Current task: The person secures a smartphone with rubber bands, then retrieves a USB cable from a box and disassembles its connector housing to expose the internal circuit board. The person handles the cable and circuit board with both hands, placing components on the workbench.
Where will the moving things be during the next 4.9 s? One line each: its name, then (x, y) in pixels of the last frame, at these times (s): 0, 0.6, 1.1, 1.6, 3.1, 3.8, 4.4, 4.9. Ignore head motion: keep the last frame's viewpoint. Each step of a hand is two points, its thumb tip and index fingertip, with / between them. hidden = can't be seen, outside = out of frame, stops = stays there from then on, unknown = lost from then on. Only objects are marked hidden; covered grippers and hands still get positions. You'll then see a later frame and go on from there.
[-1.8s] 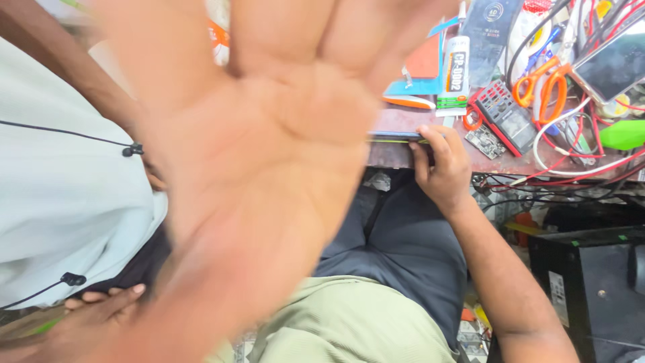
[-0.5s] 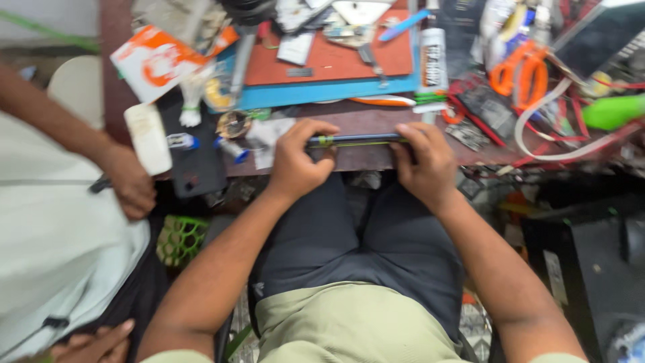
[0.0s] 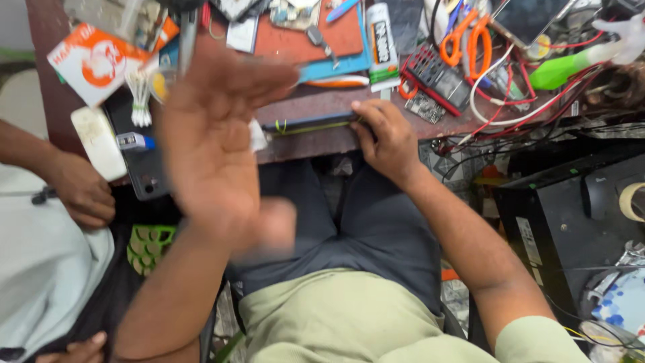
black smartphone with yellow-green bands: (317, 123) (329, 129) (312, 125) (323, 130) (316, 170) (313, 169) (294, 170) (289, 168)
orange rubber band: hidden hidden hidden hidden (329, 94) (319, 102) (302, 96) (297, 100)
small bunch of orange rubber bands: (408, 88) (408, 88) hidden hidden hidden (321, 94) (364, 64) (411, 32)
left hand: (304, 166)/(252, 91) (336, 235)/(222, 124) (295, 138)/(281, 117) (310, 140)/(305, 126) (322, 108)/(324, 114) (319, 115)/(317, 116) (304, 110)/(307, 110) (304, 111)/(307, 116)
right hand: (357, 123)/(358, 102) (348, 137)/(348, 117) (363, 131)/(390, 93) (367, 127)/(376, 103) (338, 101)/(336, 109) (335, 104)/(329, 109) (419, 42)/(433, 36) (349, 59)/(352, 49)

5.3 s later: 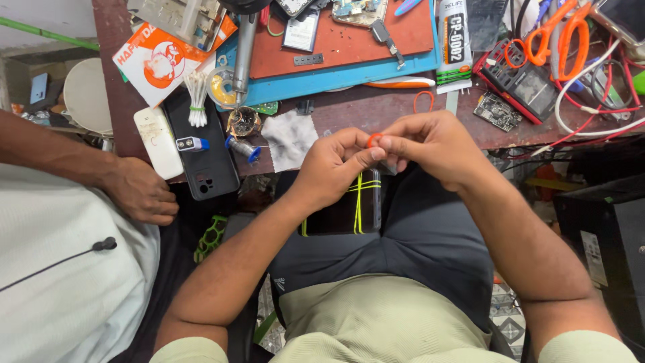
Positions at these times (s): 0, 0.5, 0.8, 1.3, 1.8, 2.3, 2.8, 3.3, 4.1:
black smartphone with yellow-green bands: (343, 205) (352, 208) (347, 179) (363, 169) (353, 179) (339, 178) (237, 139) (377, 238) (376, 192)
orange rubber band: (374, 140) (400, 119) (419, 133) (377, 157) (369, 181) (357, 179) (304, 209) (381, 221) (388, 203)
left hand: (377, 152)/(381, 150) (359, 125)/(376, 135) (325, 121)/(315, 161) (389, 178)/(365, 130) (365, 161)/(365, 136) (358, 149)/(346, 151) (156, 96)/(186, 86) (389, 312)/(364, 276) (390, 136)/(390, 130)
right hand: (385, 141)/(379, 143) (422, 133)/(396, 121) (404, 131)/(403, 121) (376, 170)/(376, 150) (360, 178)/(367, 144) (354, 191)/(367, 171) outside/(415, 325) (437, 175)/(395, 150) (401, 184)/(381, 186)

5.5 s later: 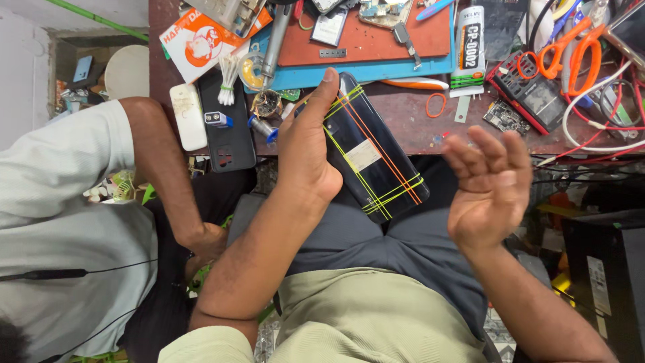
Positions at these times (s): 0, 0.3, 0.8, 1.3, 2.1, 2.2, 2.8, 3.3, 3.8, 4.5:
black smartphone with yellow-green bands: (368, 149) (390, 165) (400, 172) (401, 173) (434, 161) (435, 154) (440, 173) (446, 161) (442, 156) (434, 83)
orange rubber band: (381, 149) (408, 164) (416, 168) (418, 168) (451, 152) (455, 146) (438, 153) (425, 157) (426, 156) (418, 77)
left hand: (329, 80)/(336, 85) (347, 84)/(397, 88) (355, 75)/(376, 109) (364, 69)/(378, 116) (411, 139)/(428, 90) (419, 143)/(432, 92) (456, 234)/(430, 105) (431, 154)/(403, 92) (404, 143)/(411, 110) (416, 127)/(398, 49)
right hand: (497, 175)/(497, 133) (407, 192)/(405, 156) (421, 194)/(416, 161) (423, 195)/(417, 163) (451, 179)/(437, 150) (453, 174)/(440, 145) (444, 181)/(423, 171) (487, 159)/(417, 155) (483, 145)/(413, 141) (471, 80)/(412, 80)

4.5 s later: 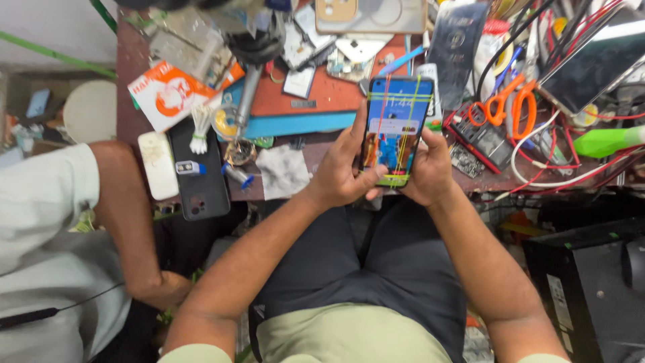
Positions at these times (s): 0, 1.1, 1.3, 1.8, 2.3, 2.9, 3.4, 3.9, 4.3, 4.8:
black smartphone with yellow-green bands: (395, 131) (394, 133) (393, 131) (401, 127) (370, 115) (401, 140) (404, 130) (398, 132) stops
orange rubber band: (381, 126) (376, 134) (376, 131) (383, 121) (388, 130) (394, 141) (401, 136) (390, 133) stops
blue 9V battery: (190, 168) (190, 168) (190, 168) (190, 168) (190, 168) (190, 164) (335, 162) (328, 151) stops
bundle of white cotton swabs: (201, 129) (201, 129) (201, 129) (201, 129) (201, 129) (201, 129) (201, 129) (199, 117) (179, 97) (190, 135)
left hand: (381, 172)/(361, 103) (362, 156)/(351, 108) (362, 156)/(349, 100) (381, 160)/(356, 98) (378, 142)/(362, 94) (218, 163)/(170, 141) (346, 166)/(335, 150) (215, 126)/(188, 128) (192, 113)/(135, 99) (194, 199)/(157, 186)
right hand: (427, 127)/(376, 126) (429, 133)/(383, 123) (436, 126)/(380, 124) (429, 119)/(383, 118) (414, 151)/(392, 126) (406, 129)/(392, 114) (417, 116)/(398, 117) (408, 120)/(392, 109) stops

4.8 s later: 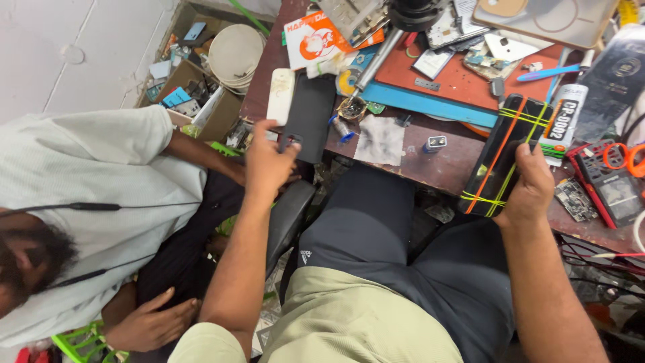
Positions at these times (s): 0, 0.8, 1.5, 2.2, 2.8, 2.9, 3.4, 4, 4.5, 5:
black smartphone with yellow-green bands: (504, 156) (513, 186) (507, 171) (514, 183) (375, 114) (285, 96) (260, 79) (275, 81) stops
orange rubber band: (496, 155) (497, 191) (501, 178) (436, 145) (387, 119) (297, 96) (267, 81) (284, 86) stops
black phone case: (307, 118) (466, 194) (518, 156) (517, 177) (374, 114) (284, 96) (260, 79) (275, 81) stops
left hand: (294, 144)/(271, 121) (460, 113)/(487, 132) (460, 138)/(464, 122) (446, 162)/(442, 145) (368, 161)/(359, 143) (300, 130)/(287, 127) (269, 87)/(254, 78) (167, 145)/(202, 126) (199, 130)/(228, 90) (201, 133)/(237, 86)
right hand: (525, 145)/(511, 130) (509, 193)/(557, 140) (555, 189)/(563, 164) (574, 230)/(585, 187) (575, 189)/(540, 160) (589, 177)/(558, 160) (582, 182)/(581, 153) (473, 195)/(464, 167) (505, 156)/(503, 149) (489, 164)/(486, 155)

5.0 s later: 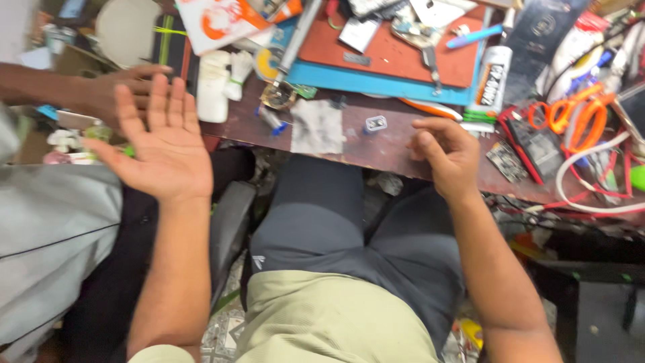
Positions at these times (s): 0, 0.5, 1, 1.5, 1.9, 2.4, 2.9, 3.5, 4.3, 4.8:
small dark perforated strip: (356, 58) (356, 58) (356, 58) (356, 58) (363, 69) (391, 93) (426, 132) (405, 136) (406, 124) (405, 123)
left hand: (83, 146)/(122, 80) (367, 135)/(358, 95) (346, 112)/(338, 98) (352, 111)/(334, 105) (357, 69)/(352, 71) (379, 104)/(380, 103) (383, 132)/(402, 108) (181, 162)/(162, 93) unknown
right hand: (422, 136)/(418, 126) (420, 137)/(416, 128) (406, 147)/(406, 137) (403, 147)/(404, 135) (400, 143)/(400, 133) (412, 140)/(411, 123) (441, 120)/(441, 117) (412, 129)/(413, 124) (414, 109)/(410, 102) (408, 106)/(407, 96)

